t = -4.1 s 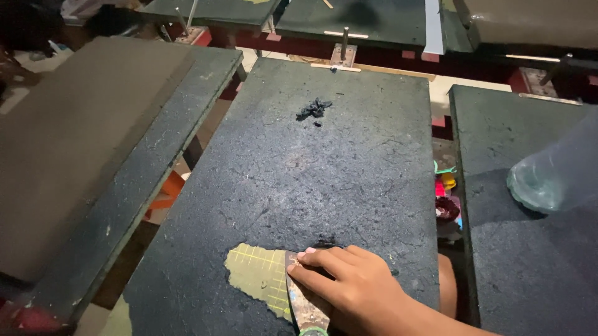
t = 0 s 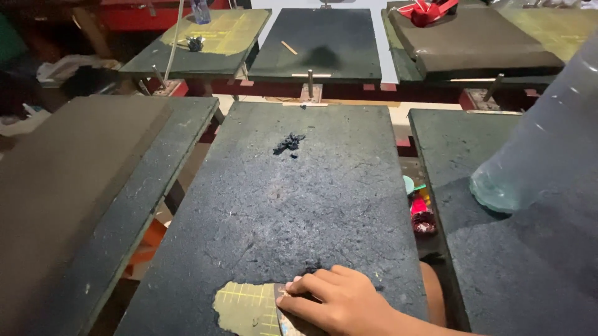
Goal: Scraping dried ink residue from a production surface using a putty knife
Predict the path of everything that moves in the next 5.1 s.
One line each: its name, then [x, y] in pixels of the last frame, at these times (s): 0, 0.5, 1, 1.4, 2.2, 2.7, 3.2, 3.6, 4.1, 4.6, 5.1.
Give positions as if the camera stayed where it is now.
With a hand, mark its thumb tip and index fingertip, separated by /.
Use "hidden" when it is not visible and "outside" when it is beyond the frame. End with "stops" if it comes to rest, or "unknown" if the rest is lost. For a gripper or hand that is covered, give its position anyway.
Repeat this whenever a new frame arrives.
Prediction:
paint-stained putty knife: [293, 325] outside outside outside outside outside outside outside outside outside outside
right hand: [292, 310]/[281, 300] [293, 312]/[287, 307] [290, 314]/[283, 309] [297, 318]/[282, 312] [292, 315]/[281, 303] outside/[274, 327] [297, 333]/[283, 315] [303, 325]/[290, 306] [300, 323]/[291, 305] [301, 322]/[291, 305] [304, 317]/[294, 303]

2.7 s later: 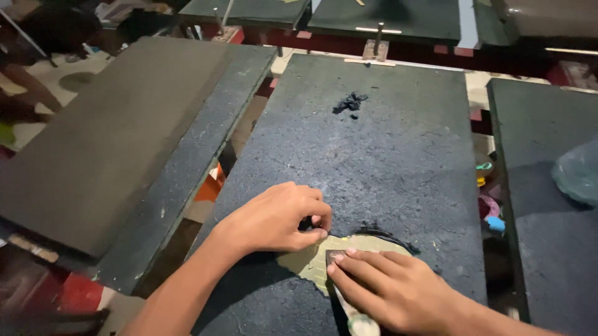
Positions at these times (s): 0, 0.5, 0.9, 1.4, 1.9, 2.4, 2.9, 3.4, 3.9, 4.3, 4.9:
paint-stained putty knife: [353, 308] [358, 313] [363, 309] [362, 301] [367, 301] stops
left hand: [321, 234]/[317, 233] [327, 224]/[313, 228] [338, 244]/[340, 224] [339, 230]/[329, 232] [341, 200]/[332, 205] [349, 232]/[339, 233] [350, 227]/[334, 229] [341, 232]/[335, 230] [354, 233]/[336, 233] [351, 226]/[339, 232] [350, 223]/[338, 227]
right hand: [346, 296]/[333, 273] [352, 282]/[340, 264] [361, 277]/[350, 257] [362, 273]/[352, 256] [363, 272]/[353, 257] [365, 269]/[355, 255] [368, 271]/[353, 256] [370, 274]/[354, 258] [369, 277]/[353, 256] [367, 269]/[357, 257] [368, 271]/[355, 256]

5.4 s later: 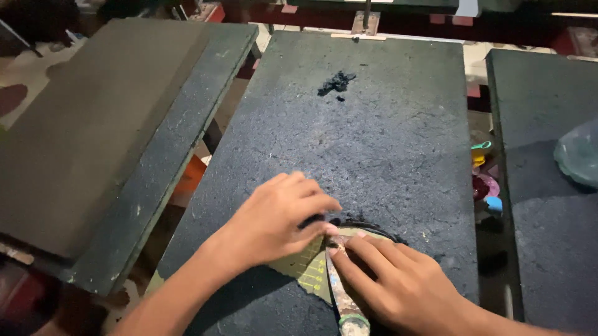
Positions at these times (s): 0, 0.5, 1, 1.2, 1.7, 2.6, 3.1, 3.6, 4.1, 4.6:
paint-stained putty knife: [348, 303] [344, 300] [346, 289] [338, 297] [335, 286] [334, 290] [334, 290] [339, 293] stops
left hand: [335, 227]/[330, 212] [333, 218]/[321, 220] [328, 218]/[322, 220] [330, 217]/[322, 220] [325, 216]/[321, 219] [327, 214]/[317, 214] [326, 212]/[318, 213] [326, 211]/[317, 212] stops
right hand: [346, 270]/[337, 253] [356, 283]/[339, 254] [358, 274]/[337, 245] [348, 273]/[335, 248] [350, 263]/[344, 238] [346, 264]/[338, 244] [345, 269]/[335, 244] [348, 267]/[336, 247] [345, 263]/[335, 247] [346, 268]/[333, 244]

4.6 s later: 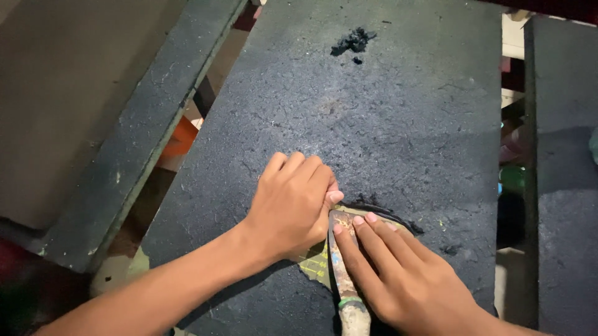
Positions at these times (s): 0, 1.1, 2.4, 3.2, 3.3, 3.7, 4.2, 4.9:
paint-stained putty knife: [348, 287] [339, 285] [345, 282] [346, 281] [347, 284] [348, 281] [348, 279] [336, 310]
left hand: [334, 189]/[323, 193] [335, 188]/[324, 195] [331, 184]/[320, 191] [333, 183]/[320, 188] [334, 182]/[321, 188] [330, 181]/[321, 188] [329, 181]/[321, 187] [351, 215]/[372, 160]
right hand: [356, 259]/[342, 231] [346, 245]/[333, 229] [343, 240]/[331, 223] [354, 242]/[349, 221] [349, 244]/[341, 224] [357, 231]/[343, 219] [359, 237]/[359, 221] [345, 270]/[344, 258]

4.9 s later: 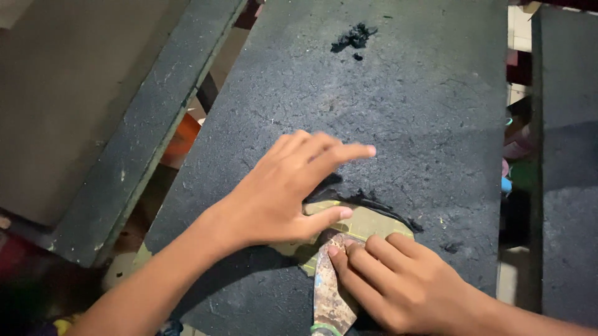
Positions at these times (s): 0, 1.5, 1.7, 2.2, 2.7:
paint-stained putty knife: [330, 306] [336, 278] [335, 275] [330, 280] [328, 273]
left hand: [347, 212]/[367, 157] [346, 186]/[333, 187] [347, 183]/[331, 185] [345, 180]/[327, 184] [346, 177]/[328, 183]
right hand: [340, 267]/[339, 255] [362, 218]/[342, 218] [338, 245]/[352, 232] [338, 245]/[334, 232] [348, 237]/[343, 224]

